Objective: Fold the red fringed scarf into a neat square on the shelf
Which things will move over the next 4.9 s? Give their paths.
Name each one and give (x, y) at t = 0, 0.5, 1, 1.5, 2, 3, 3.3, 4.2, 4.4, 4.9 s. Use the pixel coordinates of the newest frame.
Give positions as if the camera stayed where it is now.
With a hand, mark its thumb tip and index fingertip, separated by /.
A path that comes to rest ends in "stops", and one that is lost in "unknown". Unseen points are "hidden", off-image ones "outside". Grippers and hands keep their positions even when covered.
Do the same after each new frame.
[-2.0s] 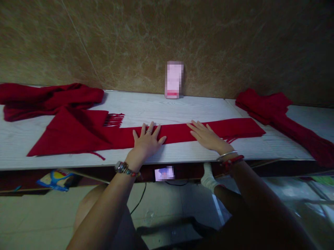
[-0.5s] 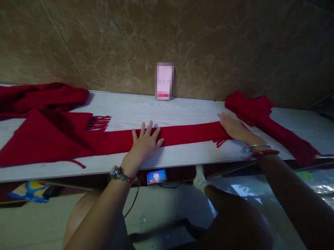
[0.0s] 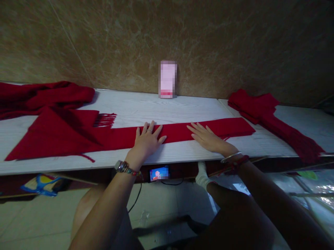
right hand: (190, 136)/(184, 128) (202, 127)/(201, 120) (221, 129)/(220, 122) (205, 129)/(206, 121) (173, 139)/(167, 130) (183, 140)/(178, 132) (189, 140)/(180, 136) (190, 140)/(181, 138) (191, 140)/(180, 139) (183, 140)/(177, 131)

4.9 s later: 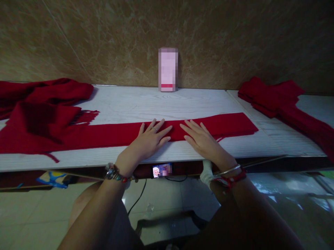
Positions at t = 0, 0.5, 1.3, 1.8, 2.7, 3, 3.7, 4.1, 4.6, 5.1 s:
left hand: (167, 138)/(170, 129) (162, 134)/(160, 123) (162, 133)/(158, 122) unknown
right hand: (184, 137)/(178, 127) (172, 135)/(168, 125) (197, 126)/(193, 118) (234, 118)/(230, 115) (170, 133)/(166, 123) (161, 133)/(156, 122) (190, 133)/(183, 126) (186, 139)/(178, 135) (193, 137)/(177, 133) (194, 135)/(179, 129)

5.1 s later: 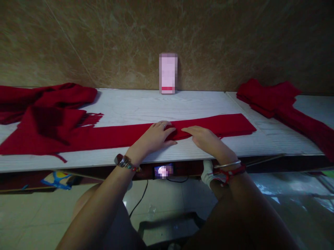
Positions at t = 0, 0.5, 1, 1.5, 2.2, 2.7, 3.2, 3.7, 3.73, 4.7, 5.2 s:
red fringed scarf: (131, 135) (129, 135) (128, 135) (129, 135) (128, 135) (142, 133) (169, 132) (171, 133) (171, 133) (168, 131) (167, 132)
left hand: (175, 142)/(175, 129) (161, 139)/(173, 129) (167, 130)/(171, 129) (174, 147)/(172, 129) (179, 125)/(178, 125) (190, 107)/(193, 107) (249, 118)/(245, 101) (234, 129)/(243, 112) (235, 130)/(244, 111) (235, 137)/(245, 115) (219, 130)/(237, 122)
right hand: (195, 135)/(179, 130) (194, 133)/(184, 126) (188, 133)/(181, 127) (182, 136)/(178, 136) (185, 136)/(181, 139) (200, 121)/(191, 121) (262, 113)/(251, 110) (271, 116)/(262, 110) (273, 116)/(263, 110) (277, 129)/(269, 123) (260, 128)/(250, 121)

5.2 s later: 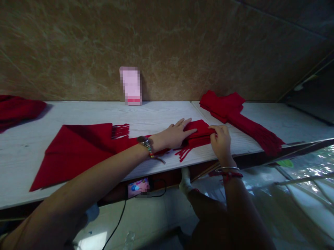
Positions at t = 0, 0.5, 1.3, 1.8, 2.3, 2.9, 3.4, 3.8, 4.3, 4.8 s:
red fringed scarf: (129, 146) (133, 146) (134, 148) (135, 146) (135, 147) (137, 146) (139, 145) (137, 145) (134, 146) (133, 147)
left hand: (181, 139)/(195, 130) (188, 139)/(202, 134) (188, 143)/(200, 137) (186, 141)/(201, 136) (193, 145)/(198, 132) (193, 144)/(191, 127) (190, 143)/(187, 127) (181, 144)/(177, 129) (78, 128)/(75, 119) (52, 128)/(62, 121)
right hand: (214, 133)/(206, 128) (218, 134)/(208, 128) (215, 135)/(207, 127) (217, 136)/(209, 129) (213, 129)/(205, 120) (210, 123)/(206, 116) (209, 126)/(205, 123) (192, 128)/(188, 123) (165, 135)/(162, 127) (145, 148)/(141, 140)

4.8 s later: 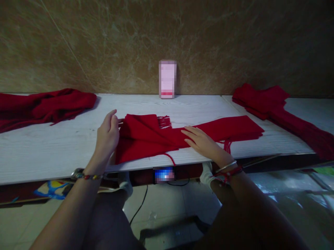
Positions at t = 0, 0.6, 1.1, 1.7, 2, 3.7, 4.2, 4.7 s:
red fringed scarf: (175, 138) (175, 138) (175, 138) (175, 138) (175, 138) (145, 141) stops
left hand: (115, 116)/(118, 111) (120, 124)/(116, 114) (122, 128)/(118, 116) (121, 126)/(118, 114) (131, 136)/(125, 116) (52, 145)/(63, 137) (90, 129)/(95, 124) (72, 156)/(85, 149)

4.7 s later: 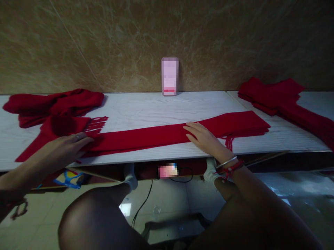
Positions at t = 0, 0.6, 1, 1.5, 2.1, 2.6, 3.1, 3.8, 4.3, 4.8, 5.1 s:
left hand: (83, 148)/(94, 143) (143, 142)/(150, 132) (145, 145)/(151, 134) (146, 144)/(150, 134) (146, 145)/(150, 134) (157, 144)/(157, 132) (161, 144)/(161, 131) (163, 142)/(160, 130) (166, 139)/(168, 130) (168, 140)/(170, 130) (171, 137)/(170, 127)
right hand: (186, 134)/(179, 128) (184, 138)/(178, 131) (185, 138)/(179, 131) (185, 138)/(179, 132) (184, 139)/(179, 131) (176, 136)/(171, 127) (186, 134)/(182, 125) (179, 137)/(175, 127) (176, 134)/(171, 125) (205, 128)/(202, 119) (186, 135)/(182, 126)

